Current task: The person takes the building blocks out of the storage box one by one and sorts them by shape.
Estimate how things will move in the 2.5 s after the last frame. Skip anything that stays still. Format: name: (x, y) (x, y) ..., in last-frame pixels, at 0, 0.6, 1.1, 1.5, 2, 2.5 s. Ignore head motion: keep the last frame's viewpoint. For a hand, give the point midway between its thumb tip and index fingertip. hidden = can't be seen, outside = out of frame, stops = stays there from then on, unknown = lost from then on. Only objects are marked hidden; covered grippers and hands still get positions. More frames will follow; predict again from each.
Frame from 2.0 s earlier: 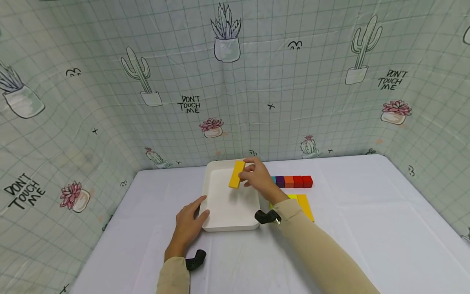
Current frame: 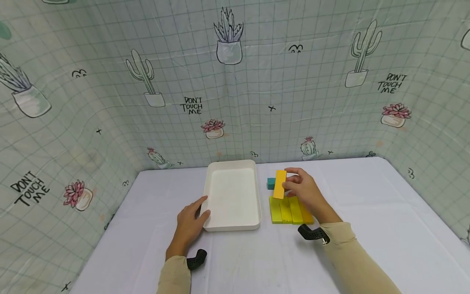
long yellow rectangular block: (280, 185) (304, 193) (314, 200) (317, 206) stops
right hand: (285, 175) (308, 183) (317, 189) (318, 195) (316, 199) (316, 199)

